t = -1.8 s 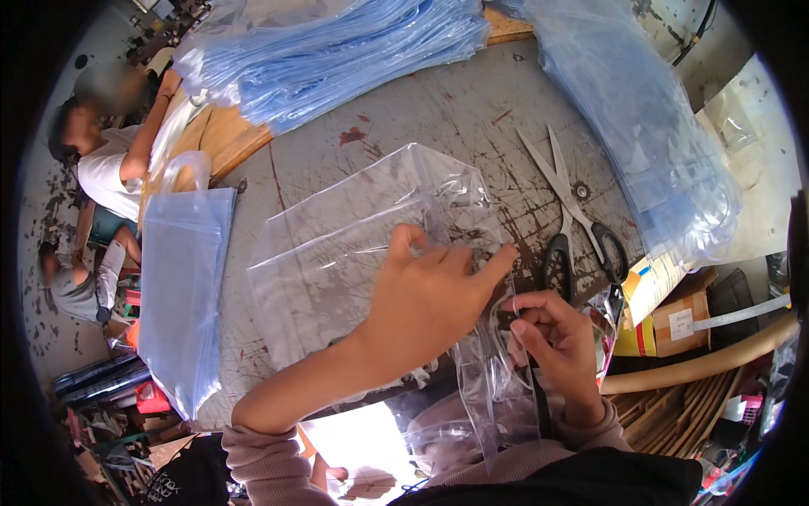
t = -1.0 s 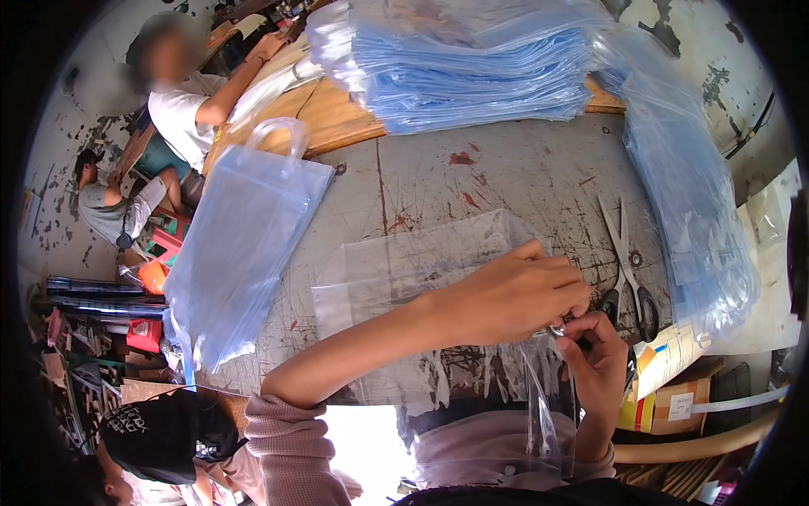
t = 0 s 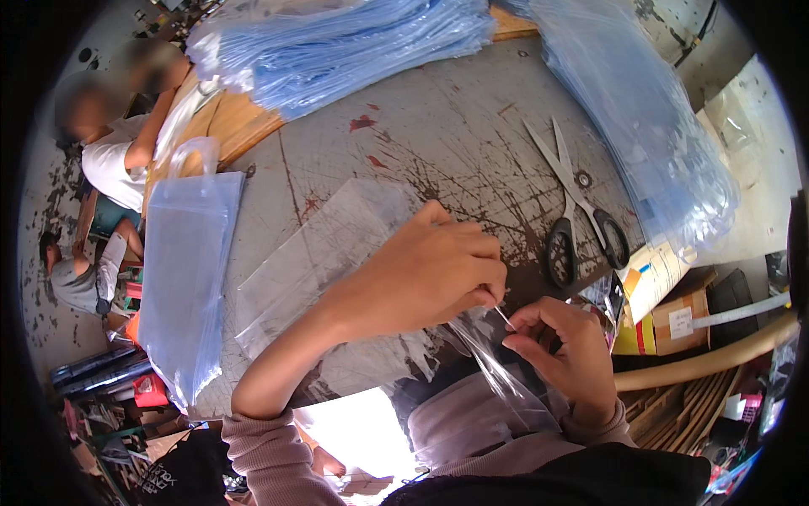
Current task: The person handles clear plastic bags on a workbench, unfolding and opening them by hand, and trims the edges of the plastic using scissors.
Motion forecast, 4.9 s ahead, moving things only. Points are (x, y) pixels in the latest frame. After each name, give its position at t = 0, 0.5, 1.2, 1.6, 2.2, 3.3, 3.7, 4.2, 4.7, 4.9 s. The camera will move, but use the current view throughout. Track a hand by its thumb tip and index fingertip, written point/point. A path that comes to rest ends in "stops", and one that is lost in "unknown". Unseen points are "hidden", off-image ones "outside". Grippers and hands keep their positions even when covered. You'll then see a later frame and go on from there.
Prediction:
clear plastic bag: (373, 323) (386, 334) (386, 341) (383, 343) (379, 344) (383, 325) (379, 325) (365, 315) (334, 267) (334, 266)
left hand: (489, 305)/(487, 300) (483, 302)/(487, 299) (475, 309)/(486, 307) (476, 310)/(482, 300) (479, 308)/(489, 301) (450, 280)/(462, 275) (458, 284)/(472, 281) (463, 282)/(462, 270) (471, 278)/(476, 262) (474, 274)/(481, 259)
right hand: (508, 342)/(517, 325) (544, 398)/(543, 378) (528, 343)/(533, 321) (505, 325)/(504, 312) (503, 321)/(510, 305) (529, 360)/(531, 339) (532, 358)/(537, 347) (396, 388)/(368, 297) (391, 366)/(352, 309) (393, 369)/(358, 313)

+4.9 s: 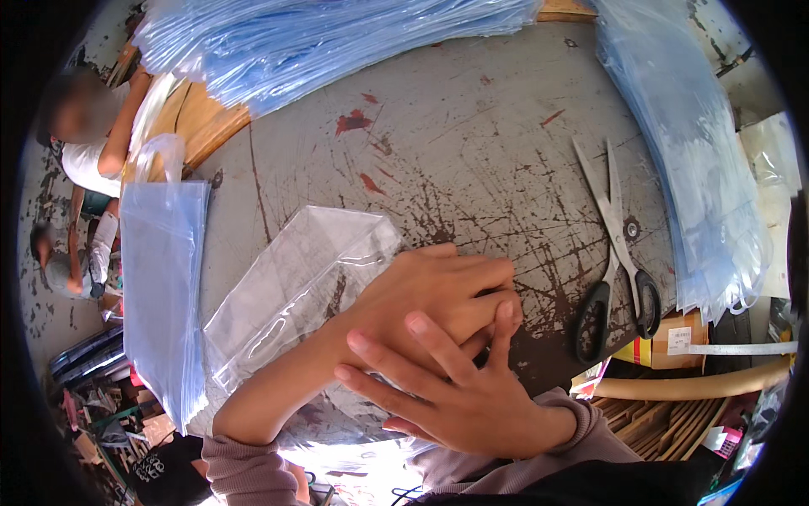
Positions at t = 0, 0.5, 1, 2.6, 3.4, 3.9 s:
clear plastic bag: (316, 314) (319, 314) (318, 310) (347, 340) (345, 345) (349, 347)
left hand: (485, 330)/(496, 317) (485, 323)/(491, 322) (484, 322)/(489, 319) (488, 322)/(499, 325) (487, 319)/(498, 325) (488, 314)/(499, 319)
right hand: (385, 420)/(345, 371) (390, 424)/(350, 373) (397, 426)/(358, 375) outside unknown

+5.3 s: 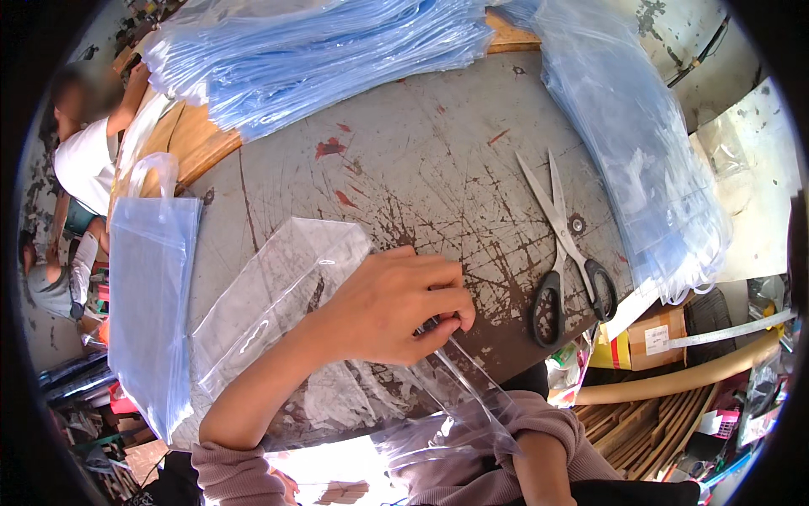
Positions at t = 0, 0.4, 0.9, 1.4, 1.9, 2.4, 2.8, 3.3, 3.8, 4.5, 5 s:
clear plastic bag: (335, 361) (337, 360) (341, 359) (340, 362) (343, 343) (363, 338) (359, 340) (352, 341) (359, 342) (347, 288) (357, 280)
left hand: (447, 323)/(459, 325) (450, 338)/(450, 325) (450, 367)/(445, 339) (450, 362)/(456, 351) (436, 318)/(442, 312) (455, 300)/(458, 293) (458, 301)/(463, 293) (465, 312)/(468, 300) (465, 316)/(463, 302) (451, 364)/(496, 336) (449, 370)/(496, 337)

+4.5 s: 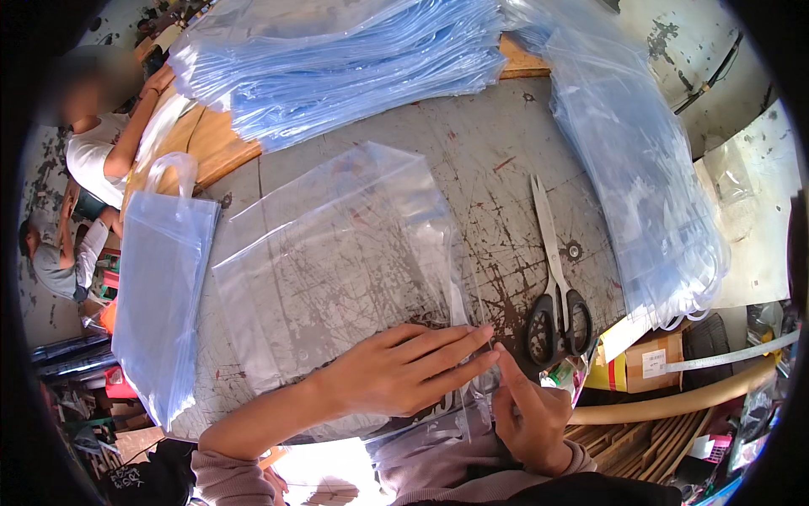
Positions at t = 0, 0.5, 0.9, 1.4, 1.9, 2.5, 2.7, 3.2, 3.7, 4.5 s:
clear plastic bag: (354, 297) (364, 290) (375, 303) stops
black-handled scissors: (555, 263) (555, 263) (560, 309) (522, 403) (523, 394) (522, 404) (521, 401) (520, 398) (520, 393) (520, 390)
left hand: (446, 375)/(489, 351) (444, 380)/(489, 353) (434, 399)/(460, 396) (454, 396)/(482, 384) (460, 389)/(494, 369) (465, 397)/(497, 382) (464, 398)/(497, 381) (468, 400)/(500, 381) (464, 397)/(497, 379) (442, 403)/(490, 357)
right hand: (500, 386)/(503, 344) (554, 343)/(591, 292) (570, 375)/(601, 313) (519, 467)/(498, 405) (523, 455)/(501, 402) (513, 465)/(505, 404) (509, 463)/(507, 404) (509, 461)/(508, 399) (509, 462)/(509, 402) (513, 461)/(502, 400)

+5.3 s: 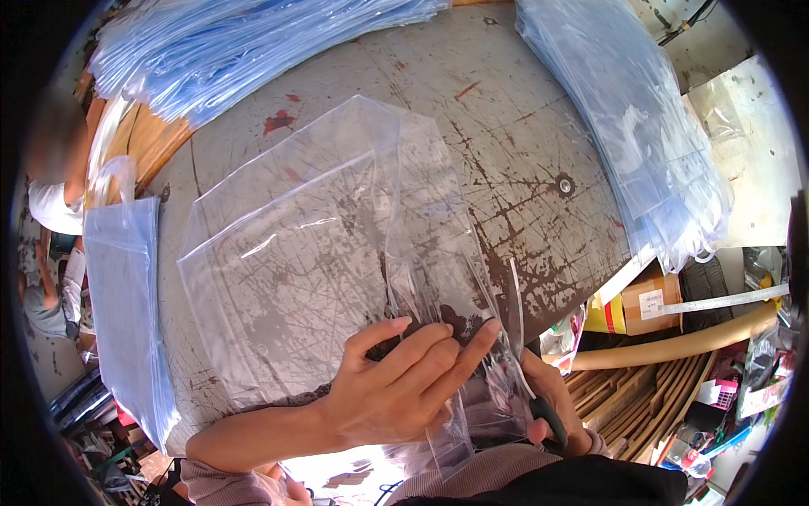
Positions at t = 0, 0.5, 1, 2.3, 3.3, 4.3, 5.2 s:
black-handled scissors: (520, 361) (515, 355) (538, 344) (506, 364) (507, 368) (502, 360) (501, 352)
left hand: (437, 394)/(483, 332) (437, 387)/(482, 326) (431, 388)/(482, 326) (419, 383)/(480, 334) (425, 386)/(481, 341) (432, 395)/(472, 325) (435, 400)/(476, 339)
right hand: (533, 439)/(494, 366) (518, 440)/(496, 365) (521, 424)/(520, 354) (489, 437)/(481, 372) (483, 442)/(486, 364) stops

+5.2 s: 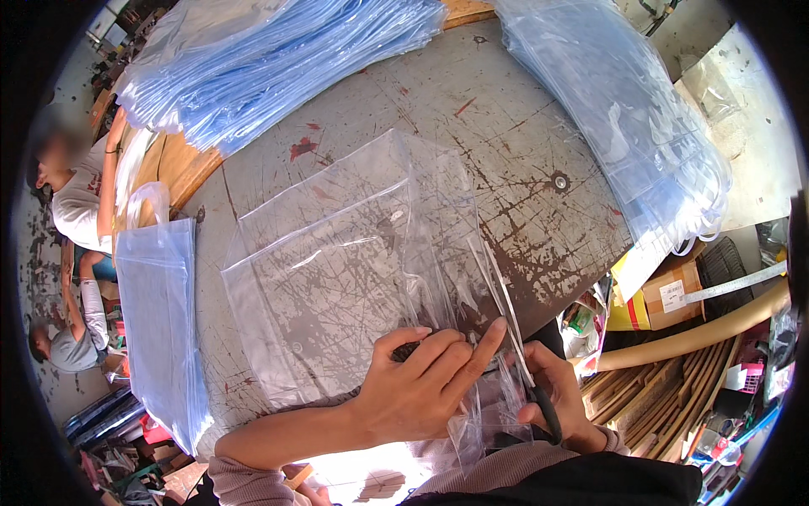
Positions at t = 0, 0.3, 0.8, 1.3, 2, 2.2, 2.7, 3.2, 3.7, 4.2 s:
black-handled scissors: (516, 339) (519, 333) (551, 192) stops
left hand: (458, 391)/(493, 328) (452, 385)/(490, 322) (456, 385)/(502, 342) (458, 386)/(495, 355) (458, 395)/(508, 358) stops
right hand: (508, 425)/(507, 360) (516, 418)/(521, 348) (568, 250)/(588, 200) (509, 334)/(498, 328) (510, 223)/(502, 204) (514, 86)/(519, 76) (662, 199)/(673, 204) (510, 253)/(517, 232) (507, 239)/(510, 247) (518, 239)/(518, 230)

